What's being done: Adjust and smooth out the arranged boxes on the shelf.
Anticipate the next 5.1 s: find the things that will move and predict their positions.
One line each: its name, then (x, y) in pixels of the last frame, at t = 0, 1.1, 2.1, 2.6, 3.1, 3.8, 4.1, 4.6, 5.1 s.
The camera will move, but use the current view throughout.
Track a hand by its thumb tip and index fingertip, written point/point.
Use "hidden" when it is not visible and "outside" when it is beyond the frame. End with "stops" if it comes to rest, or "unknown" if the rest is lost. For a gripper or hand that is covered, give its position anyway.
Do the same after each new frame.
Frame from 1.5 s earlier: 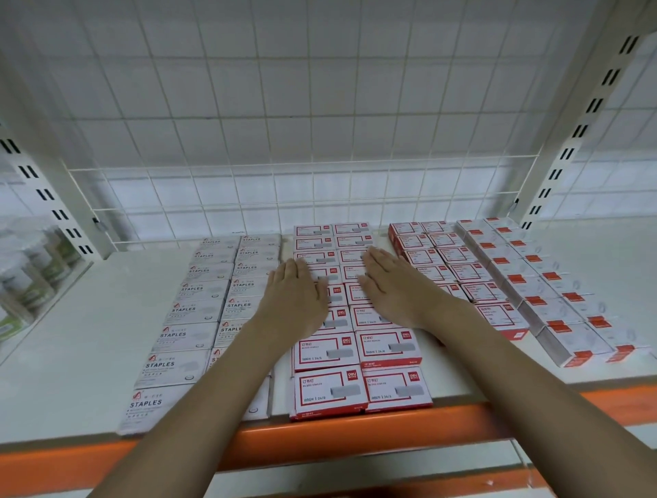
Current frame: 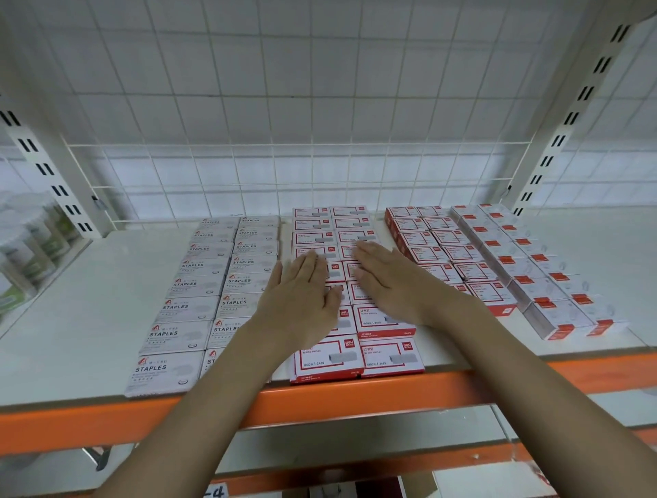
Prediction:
left hand: (338, 281)/(324, 246) (351, 303)/(334, 264) (347, 331)/(337, 278) (364, 368)/(330, 289) (315, 377)/(286, 327) (343, 414)/(298, 310) (330, 405)/(293, 306) (340, 380)/(301, 292) (355, 389)/(309, 290)
right hand: (354, 270)/(350, 245) (360, 307)/(354, 267) (374, 349)/(376, 271) (379, 350)/(379, 280) (371, 366)/(371, 284) (338, 355)/(335, 298) (338, 348)/(333, 296) (328, 324)/(324, 281) (325, 329)/(322, 284)

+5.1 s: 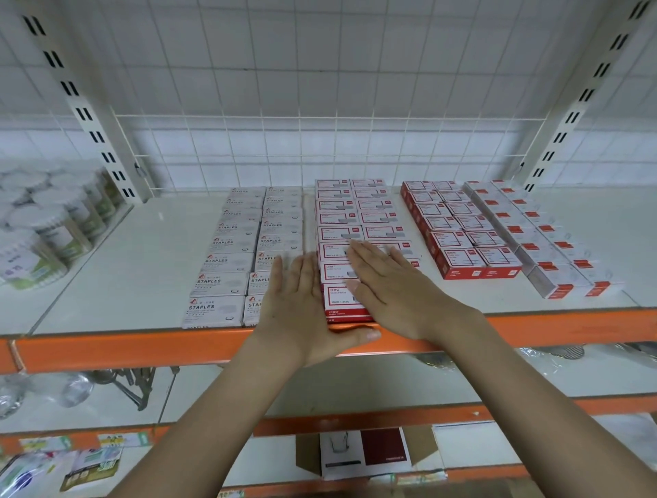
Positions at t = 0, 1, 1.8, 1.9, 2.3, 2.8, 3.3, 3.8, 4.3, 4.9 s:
left hand: (375, 328)/(335, 247) (374, 336)/(337, 254) (351, 286)/(327, 230) (345, 279)/(324, 233) (316, 244)/(312, 217) (327, 251)/(324, 218) (327, 249)/(326, 216) (328, 203)/(333, 204) (335, 229)/(329, 215) (331, 227)/(328, 211)
right hand: (349, 280)/(345, 243) (347, 277)/(346, 242) (348, 246)/(347, 217) (346, 243)/(346, 214) (339, 236)/(340, 211) (338, 238)/(339, 211) (338, 239)/(338, 212) (336, 231)/(335, 207) (352, 229)/(351, 204) (393, 214)/(392, 189)

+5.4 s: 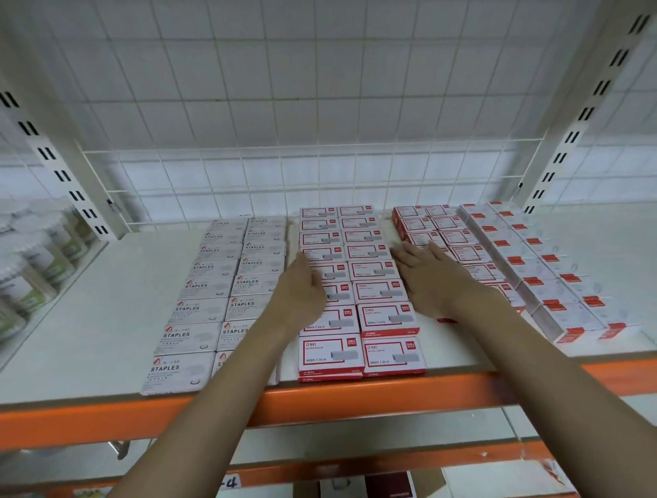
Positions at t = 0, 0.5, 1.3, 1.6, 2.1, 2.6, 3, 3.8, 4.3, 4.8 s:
left hand: (314, 269)/(318, 254) (316, 271)/(322, 261) (302, 275)/(300, 237) (300, 280)/(305, 238) (301, 268)/(310, 232) (297, 250)/(301, 222) (298, 245)/(303, 216) (299, 317)/(292, 274) (301, 343)/(308, 291) (302, 347)/(303, 297)
right hand: (386, 284)/(382, 246) (384, 284)/(378, 247) (380, 269)/(380, 234) (380, 269)/(376, 234) (379, 255)/(373, 223) (382, 239)/(381, 214) (378, 232)/(378, 214) (399, 306)/(402, 263) (402, 323)/(400, 278) (404, 322)/(402, 277)

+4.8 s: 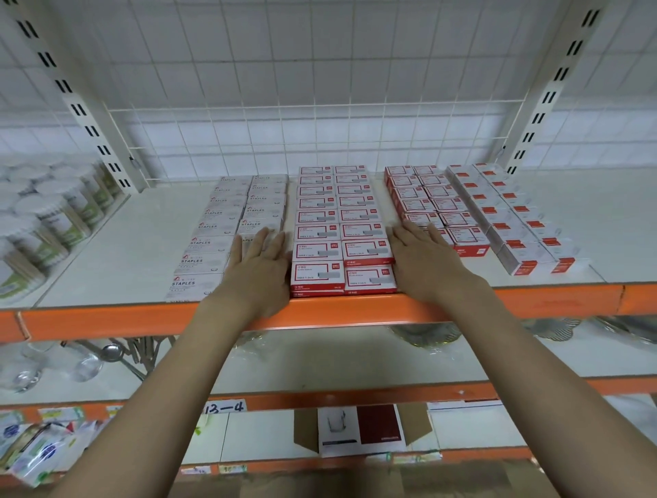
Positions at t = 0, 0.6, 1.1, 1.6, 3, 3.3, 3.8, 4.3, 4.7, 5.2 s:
left hand: (295, 270)/(297, 233) (244, 239)/(252, 208) (206, 198)/(207, 187) (238, 191)/(234, 177) (223, 210)/(226, 194) (223, 208)/(225, 192) (227, 221)/(230, 202) (221, 227)/(225, 203) (221, 236)/(228, 213) (214, 249)/(222, 222)
right hand: (382, 256)/(383, 220) (305, 238)/(307, 206) (269, 203)/(276, 185) (250, 191)/(264, 179) (247, 212)/(253, 195) (245, 211)/(251, 193) (241, 221)/(248, 201) (239, 226)/(246, 203) (240, 235)/(246, 212) (238, 244)/(244, 220)

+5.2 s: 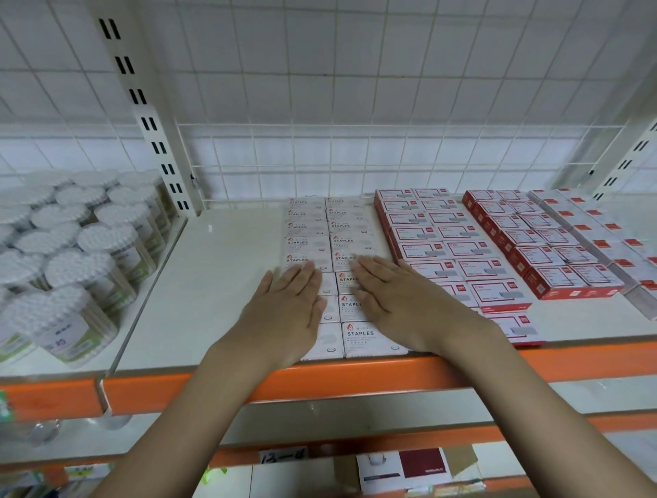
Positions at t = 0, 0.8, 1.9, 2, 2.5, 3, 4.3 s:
left hand: (323, 293)/(322, 258) (323, 294)/(316, 258) (328, 327)/(323, 284) (328, 327)/(323, 283) (316, 335)/(322, 292) (316, 331)/(326, 291) (322, 254)/(314, 226)
right hand: (355, 287)/(348, 255) (347, 298)/(346, 265) (348, 326)/(341, 285) (347, 325)/(341, 285) (355, 331)/(351, 285) (353, 329)/(347, 286) (342, 251)/(348, 223)

